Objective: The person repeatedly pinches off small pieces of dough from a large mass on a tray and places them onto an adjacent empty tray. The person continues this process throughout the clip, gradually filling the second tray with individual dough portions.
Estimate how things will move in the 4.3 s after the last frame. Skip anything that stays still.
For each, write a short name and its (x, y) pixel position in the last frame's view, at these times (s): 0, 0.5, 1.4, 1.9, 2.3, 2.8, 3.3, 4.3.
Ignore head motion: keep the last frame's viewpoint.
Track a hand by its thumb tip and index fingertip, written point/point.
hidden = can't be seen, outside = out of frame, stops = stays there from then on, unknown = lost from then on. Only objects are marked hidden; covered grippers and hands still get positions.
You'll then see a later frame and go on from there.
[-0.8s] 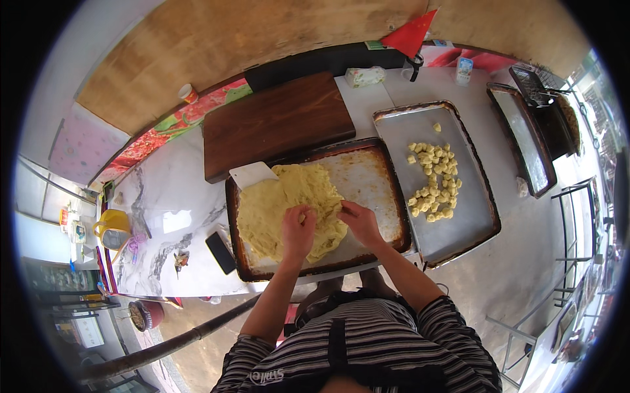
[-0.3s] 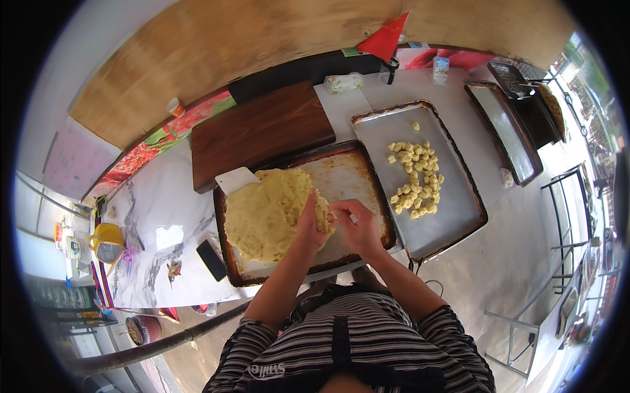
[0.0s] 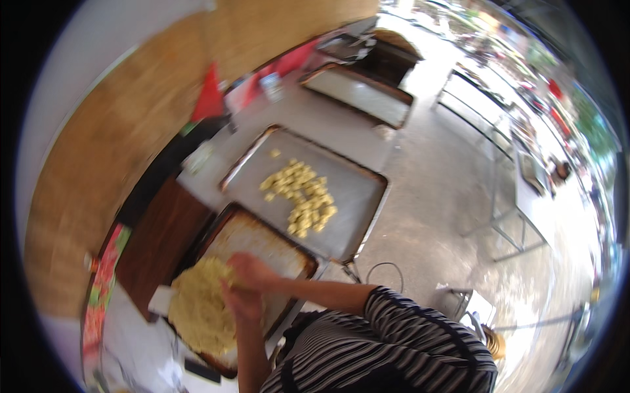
strip of yellow dough: (229, 278) hidden hidden (225, 276) (253, 301) (257, 298) (261, 299) (265, 297)
left hand: (220, 280)/(236, 263) (202, 274)/(217, 253) (215, 273)/(200, 254) (206, 273)/(214, 257) (249, 278)/(259, 280) (249, 279)/(259, 280) (251, 283)/(257, 270) (257, 279)/(267, 272)
right hand: (236, 267)/(230, 264) (216, 280)/(212, 255) (220, 281)/(212, 254) (233, 288)/(222, 270) (260, 277)/(247, 263) (270, 274)/(264, 265) (268, 275)/(267, 269) (266, 283)/(262, 276)

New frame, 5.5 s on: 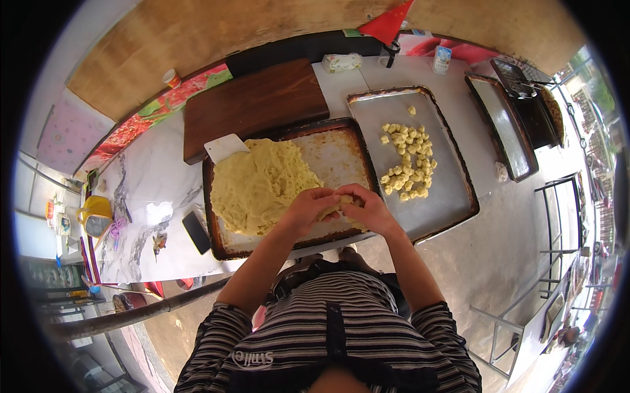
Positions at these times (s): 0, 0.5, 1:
strip of yellow dough: (330, 208) (340, 195) (339, 192)
right hand: (342, 206)/(341, 197) (346, 206)/(344, 190) (363, 187)/(352, 191)

